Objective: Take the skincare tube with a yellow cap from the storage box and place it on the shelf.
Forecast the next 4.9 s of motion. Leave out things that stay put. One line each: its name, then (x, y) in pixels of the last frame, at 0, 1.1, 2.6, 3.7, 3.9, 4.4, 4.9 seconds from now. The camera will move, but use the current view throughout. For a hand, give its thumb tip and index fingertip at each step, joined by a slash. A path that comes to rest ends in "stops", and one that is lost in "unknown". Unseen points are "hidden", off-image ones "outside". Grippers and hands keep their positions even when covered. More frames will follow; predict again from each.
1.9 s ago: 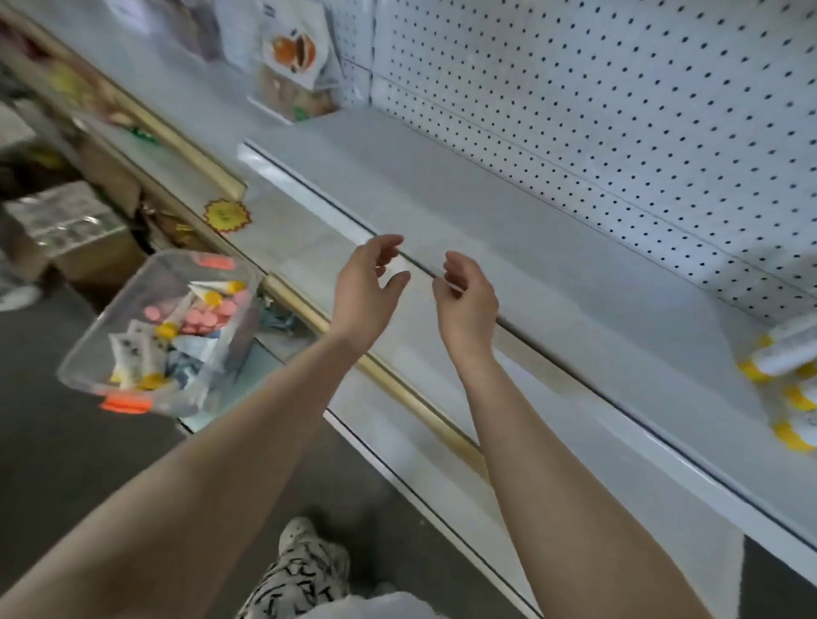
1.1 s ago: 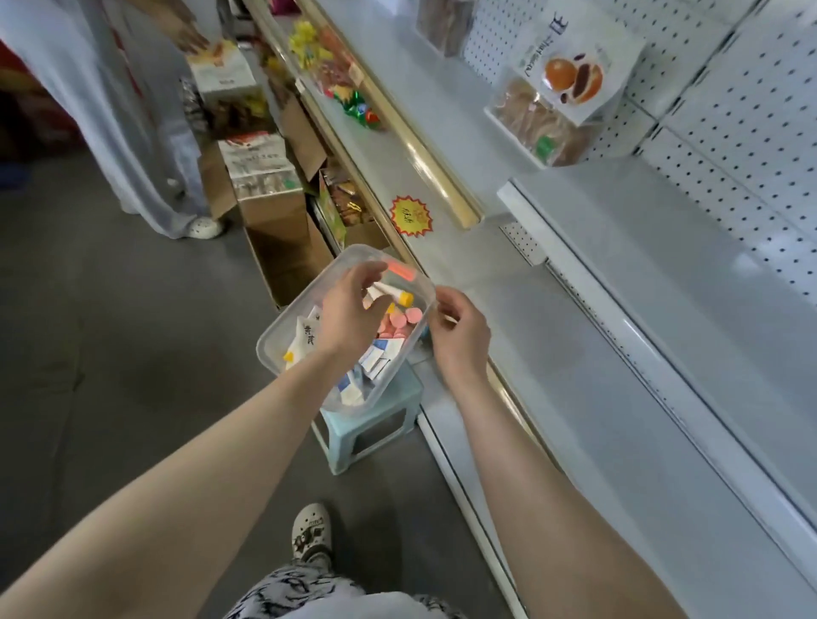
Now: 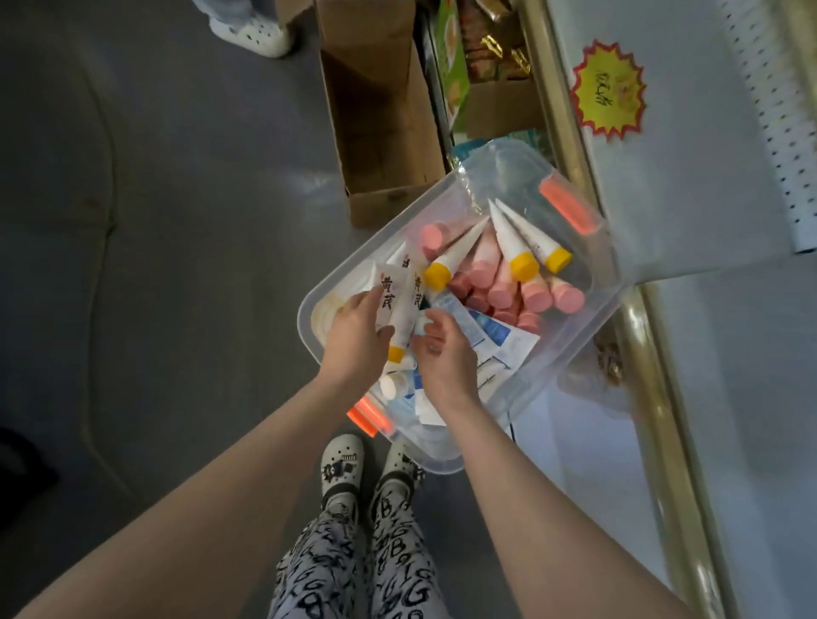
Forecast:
white tube with yellow cap: (386, 300) (397, 323) hidden hidden hidden hidden hidden
white tube with yellow cap: (405, 315) (435, 340) hidden hidden hidden hidden hidden
left hand: (385, 323)/(379, 282) (401, 298)/(394, 298) unknown

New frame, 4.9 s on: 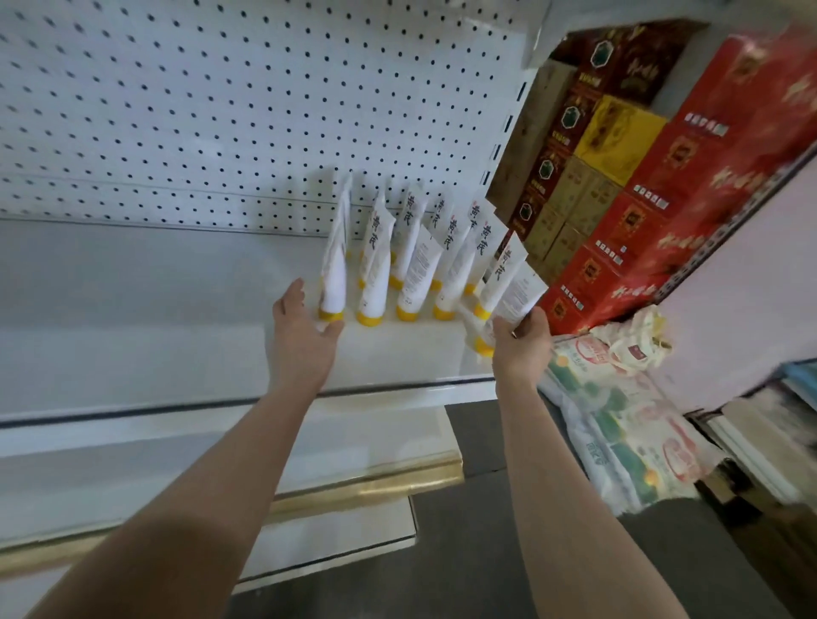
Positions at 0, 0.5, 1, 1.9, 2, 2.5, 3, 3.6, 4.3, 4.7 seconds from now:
left hand: (339, 317)/(298, 279) (344, 342)/(303, 305) (290, 363)/(264, 321) outside outside unknown
right hand: (500, 320)/(511, 319) (494, 337)/(522, 317) (413, 356)/(435, 331) outside outside outside outside outside outside outside

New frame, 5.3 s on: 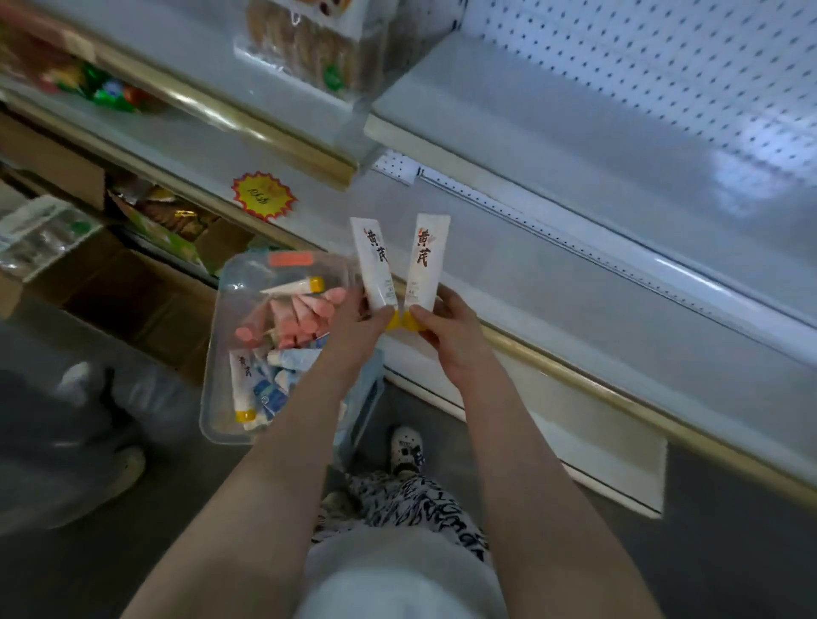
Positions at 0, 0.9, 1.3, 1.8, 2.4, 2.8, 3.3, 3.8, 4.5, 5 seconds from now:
white tube with yellow cap: (377, 271) outside outside outside outside outside outside outside outside hidden
white tube with yellow cap: (424, 271) outside outside outside outside outside outside outside outside hidden
left hand: (391, 310)/(384, 283) outside outside outside outside outside outside outside (745, 293)/(764, 260) (477, 284)/(476, 251)
right hand: (410, 316)/(423, 291) outside outside outside outside outside outside outside (793, 305)/(792, 281) (518, 279)/(511, 258)

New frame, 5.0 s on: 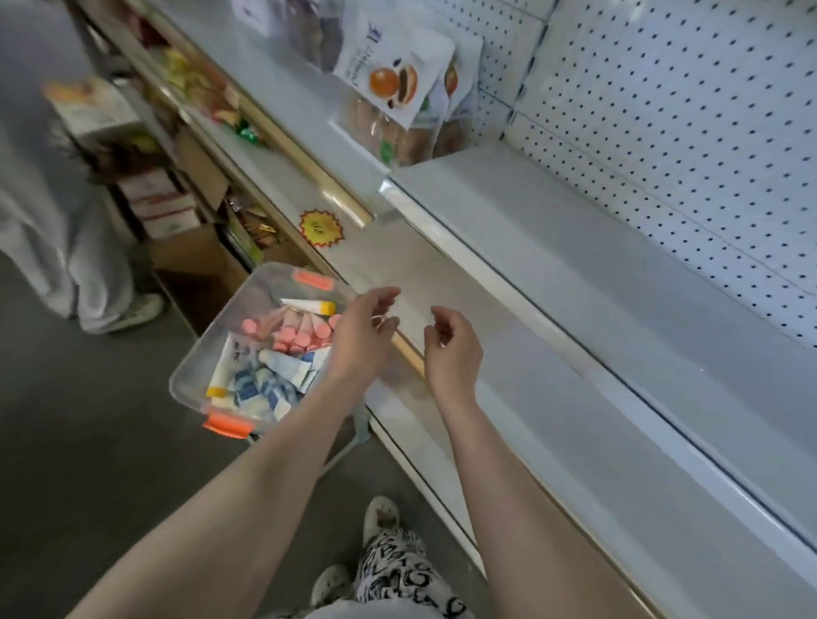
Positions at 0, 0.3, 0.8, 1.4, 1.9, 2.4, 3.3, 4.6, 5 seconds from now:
white tube with yellow cap: (226, 366) (226, 366) (225, 367) (223, 368) (233, 380) (260, 364) (322, 317) outside outside
white tube with yellow cap: (309, 305) (309, 305) (309, 305) (302, 305) (295, 317) (297, 320) (377, 323) outside outside
left hand: (389, 321)/(395, 292) (308, 307)/(310, 284) (240, 325)/(228, 309) (226, 377)/(208, 362) (232, 385)/(219, 373) (258, 359)/(253, 356) (318, 315)/(322, 312) outside outside
right hand: (432, 330)/(432, 311) (350, 301)/(348, 292) (300, 291)/(297, 284) (296, 314)/(296, 305) (299, 311)/(303, 303) (303, 314)/(305, 311) (352, 327)/(373, 320) outside outside

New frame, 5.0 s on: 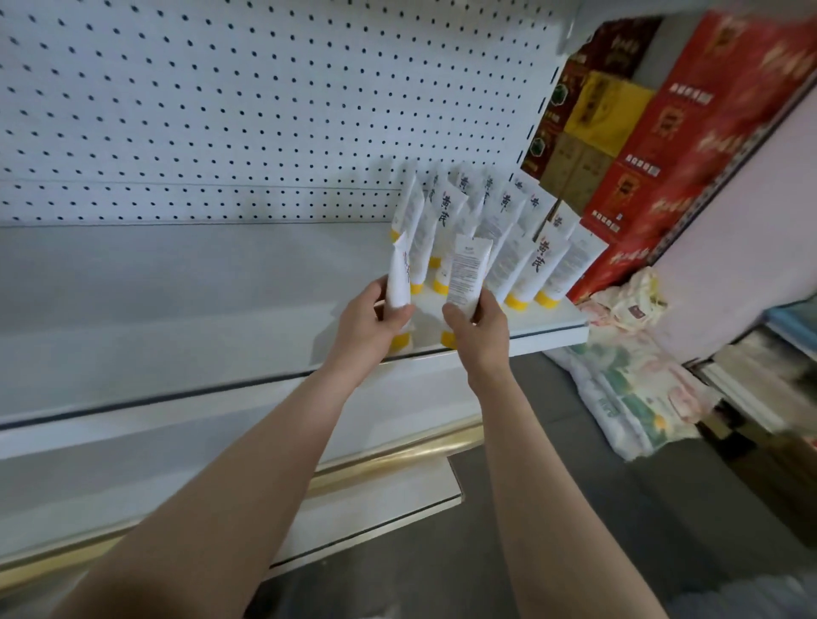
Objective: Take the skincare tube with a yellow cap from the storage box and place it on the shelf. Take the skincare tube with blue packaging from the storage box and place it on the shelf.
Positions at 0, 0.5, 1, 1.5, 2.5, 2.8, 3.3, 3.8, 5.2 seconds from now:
white tube with yellow cap: (398, 291) (429, 265) (430, 264) (435, 274) stops
white tube with yellow cap: (465, 288) (478, 273) (477, 267) (476, 275) stops
left hand: (410, 306)/(399, 279) (440, 294)/(425, 262) (445, 295)/(426, 261) (392, 319)/(376, 280) outside outside outside outside outside
right hand: (451, 305)/(457, 292) (462, 291)/(474, 282) (461, 288)/(477, 275) (448, 325)/(480, 303) outside outside outside outside outside

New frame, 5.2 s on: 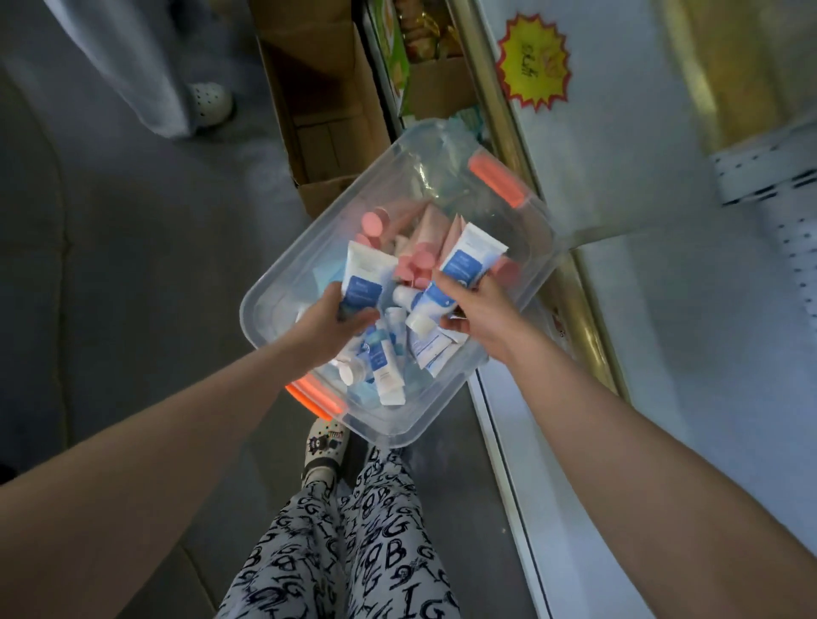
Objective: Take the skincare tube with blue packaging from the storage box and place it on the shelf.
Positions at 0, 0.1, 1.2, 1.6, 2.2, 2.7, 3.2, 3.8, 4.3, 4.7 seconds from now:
blue and white tube: (364, 291) (364, 289) outside hidden hidden hidden hidden hidden hidden hidden
blue and white tube: (456, 277) (463, 283) outside hidden hidden hidden hidden hidden hidden hidden
left hand: (377, 309)/(360, 304) (381, 306)/(369, 302) outside unknown
right hand: (434, 275)/(434, 275) (435, 290)/(441, 280) outside unknown

